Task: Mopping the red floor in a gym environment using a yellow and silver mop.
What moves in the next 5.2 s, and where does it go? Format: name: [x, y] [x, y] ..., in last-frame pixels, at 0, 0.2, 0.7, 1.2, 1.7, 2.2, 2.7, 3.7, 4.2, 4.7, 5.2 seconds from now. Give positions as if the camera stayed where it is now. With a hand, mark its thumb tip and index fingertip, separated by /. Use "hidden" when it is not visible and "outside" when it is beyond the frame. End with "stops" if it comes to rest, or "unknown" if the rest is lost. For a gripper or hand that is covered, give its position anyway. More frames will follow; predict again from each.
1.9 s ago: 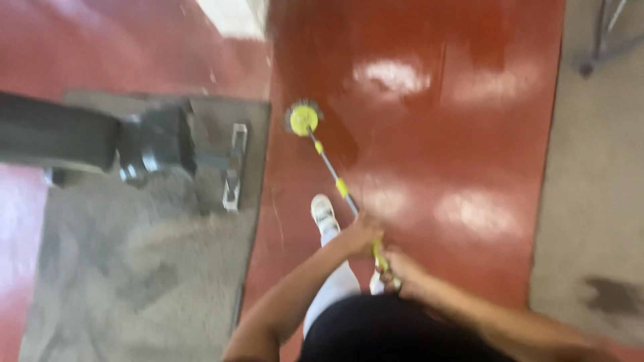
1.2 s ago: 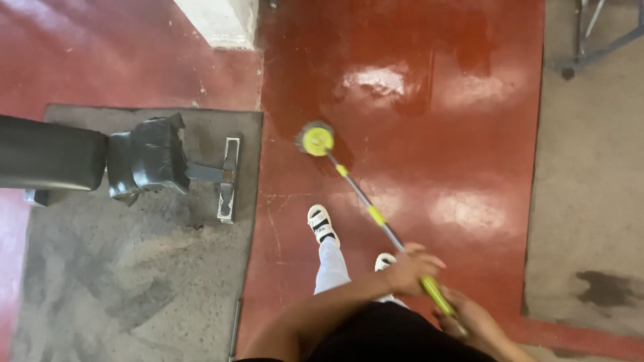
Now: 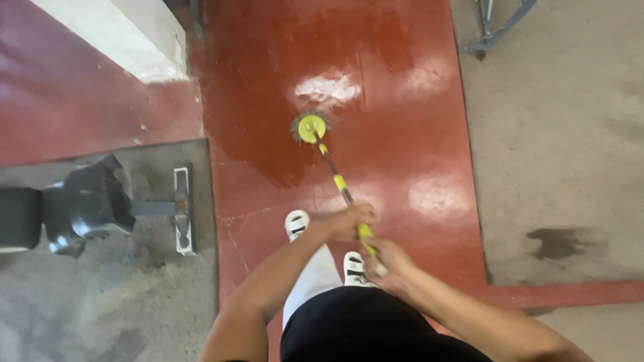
yellow and silver mop: [340, 183] [327, 164] [391, 202] [373, 142] [414, 159] [434, 161] [414, 109] [449, 65] [468, 110] [477, 117] [467, 38]
left hand: [367, 240]/[372, 230] [347, 212]/[348, 202] [416, 269]/[418, 262] [388, 184]/[388, 177] [432, 214]/[432, 208] [448, 218]/[449, 213] [418, 160]/[422, 152] [461, 123]/[464, 116] [483, 147]/[475, 151] [486, 183]/[484, 178] [479, 93]/[472, 94]
right hand: [369, 240]/[367, 247] [338, 212]/[337, 208] [427, 273]/[424, 263] [391, 195]/[387, 190] [442, 214]/[435, 209] [468, 223]/[457, 219] [430, 161]/[423, 157] [473, 105]/[474, 111] [503, 168]/[499, 169] [494, 186]/[497, 185] [470, 104]/[477, 107]

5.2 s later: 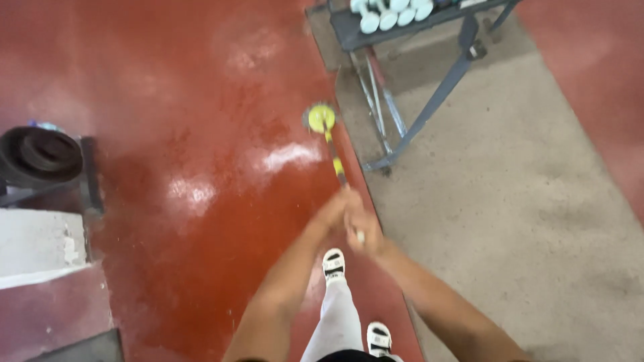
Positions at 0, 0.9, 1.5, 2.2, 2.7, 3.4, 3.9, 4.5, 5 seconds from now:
yellow and silver mop: [338, 166] [368, 277] [360, 278] [356, 316] [352, 320] [326, 247] outside [302, 313] outside
left hand: [366, 207]/[360, 208] [417, 350]/[414, 342] [396, 348]/[395, 333] outside outside [357, 270]/[355, 273] outside [335, 345]/[336, 338] outside
right hand: [349, 231]/[356, 233] outside outside outside outside [351, 317]/[353, 321] outside outside outside

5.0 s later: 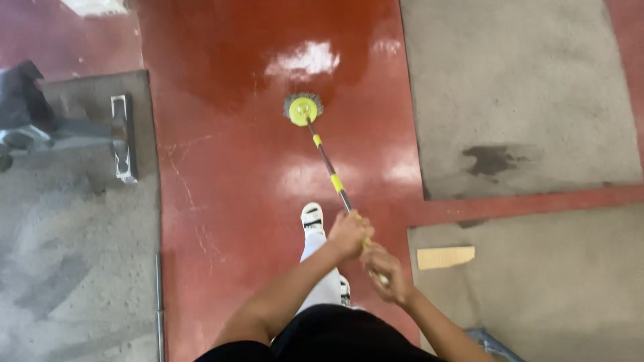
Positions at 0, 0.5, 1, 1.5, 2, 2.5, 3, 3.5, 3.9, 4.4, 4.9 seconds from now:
yellow and silver mop: [336, 183] [342, 198] [310, 132] [283, 71] [307, 175] [320, 240] [269, 168] [240, 126] [220, 131] [209, 144] [251, 290]
left hand: [365, 240]/[365, 237] [371, 263]/[375, 256] [339, 175]/[339, 167] [304, 116]/[306, 113] [335, 232]/[336, 226] [362, 309]/[362, 297] [304, 234]/[298, 224] [284, 189]/[283, 187] [271, 183]/[270, 182] [248, 170]/[246, 173] [301, 320]/[292, 321]
right hand: [371, 270]/[371, 272] [380, 269]/[379, 256] [343, 170]/[339, 167] [305, 119]/[303, 116] [342, 235]/[338, 231] [374, 319]/[374, 308] [281, 250]/[283, 250] [261, 193]/[269, 200] [245, 190]/[248, 202] [220, 191]/[227, 199] outside

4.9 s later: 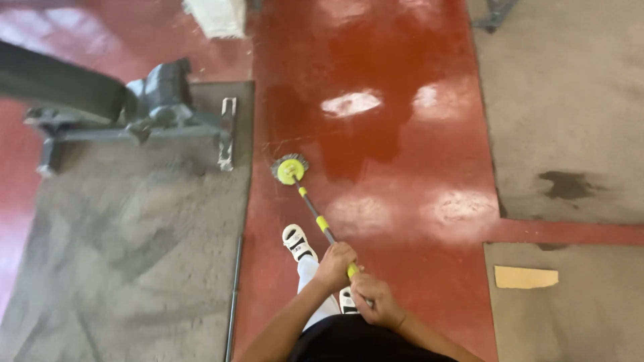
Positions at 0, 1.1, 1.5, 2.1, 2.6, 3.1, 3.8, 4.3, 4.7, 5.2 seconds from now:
yellow and silver mop: [322, 223] [277, 130] [271, 144] [304, 165] [362, 212] [388, 141] [412, 105] [449, 59] [452, 78] [484, 145]
left hand: [360, 268]/[352, 265] [294, 168]/[299, 161] [286, 192]/[286, 187] [314, 226]/[323, 217] [355, 273]/[359, 268] [385, 183]/[387, 170] [409, 148]/[403, 151] [449, 103]/[443, 108] [450, 121]/[441, 110] [497, 192]/[489, 178]
right hand: [354, 295]/[356, 297] [291, 165]/[290, 159] [277, 190]/[279, 189] [308, 212]/[312, 207] [345, 283]/[351, 276] [370, 175]/[377, 169] [394, 150]/[395, 147] [452, 88]/[451, 86] [457, 109]/[459, 108] [532, 202]/[524, 189]

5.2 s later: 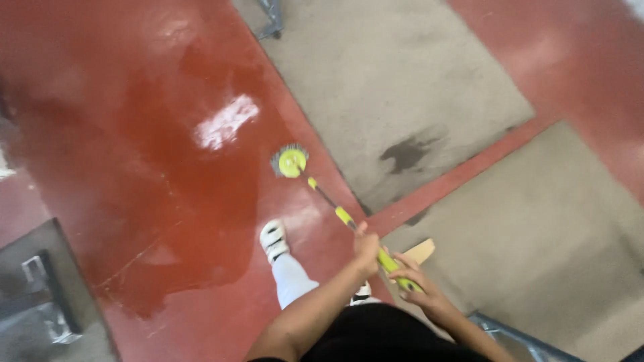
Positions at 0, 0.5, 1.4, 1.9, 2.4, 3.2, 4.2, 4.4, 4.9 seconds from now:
yellow and silver mop: [343, 215] [334, 191] [318, 156] [322, 158] [380, 270] [348, 252] [291, 194] [297, 223] [347, 321]
left hand: [375, 237]/[364, 221] [358, 212]/[357, 202] [351, 192]/[350, 197] [355, 202]/[358, 205] [444, 335]/[429, 338] [383, 298]/[382, 297] [322, 227]/[321, 226] [331, 256]/[328, 256] outside/[418, 360]
right hand: [402, 294]/[391, 279] [368, 238]/[363, 225] [355, 204]/[349, 204] [358, 212]/[353, 211] [456, 359]/[442, 348] [384, 318]/[378, 304] [324, 235]/[319, 232] [334, 268]/[330, 266] outside

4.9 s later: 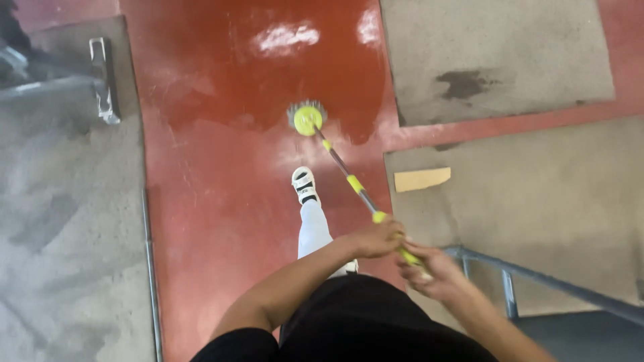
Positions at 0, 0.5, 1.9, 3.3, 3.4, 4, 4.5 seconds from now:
yellow and silver mop: [354, 184] [324, 175] [219, 94] [211, 184] [200, 165] [161, 103] [131, 46]
left hand: [399, 244]/[404, 241] [351, 221]/[353, 216] [262, 136]/[266, 131] [250, 241]/[255, 236] [241, 218]/[244, 213] [200, 146]/[203, 139] [165, 87]/[171, 86]
right hand: [408, 242]/[400, 242] [358, 224]/[355, 219] [265, 136]/[262, 135] [257, 237]/[251, 245] [243, 212]/[236, 220] [198, 145]/[196, 142] [162, 87]/[159, 90]

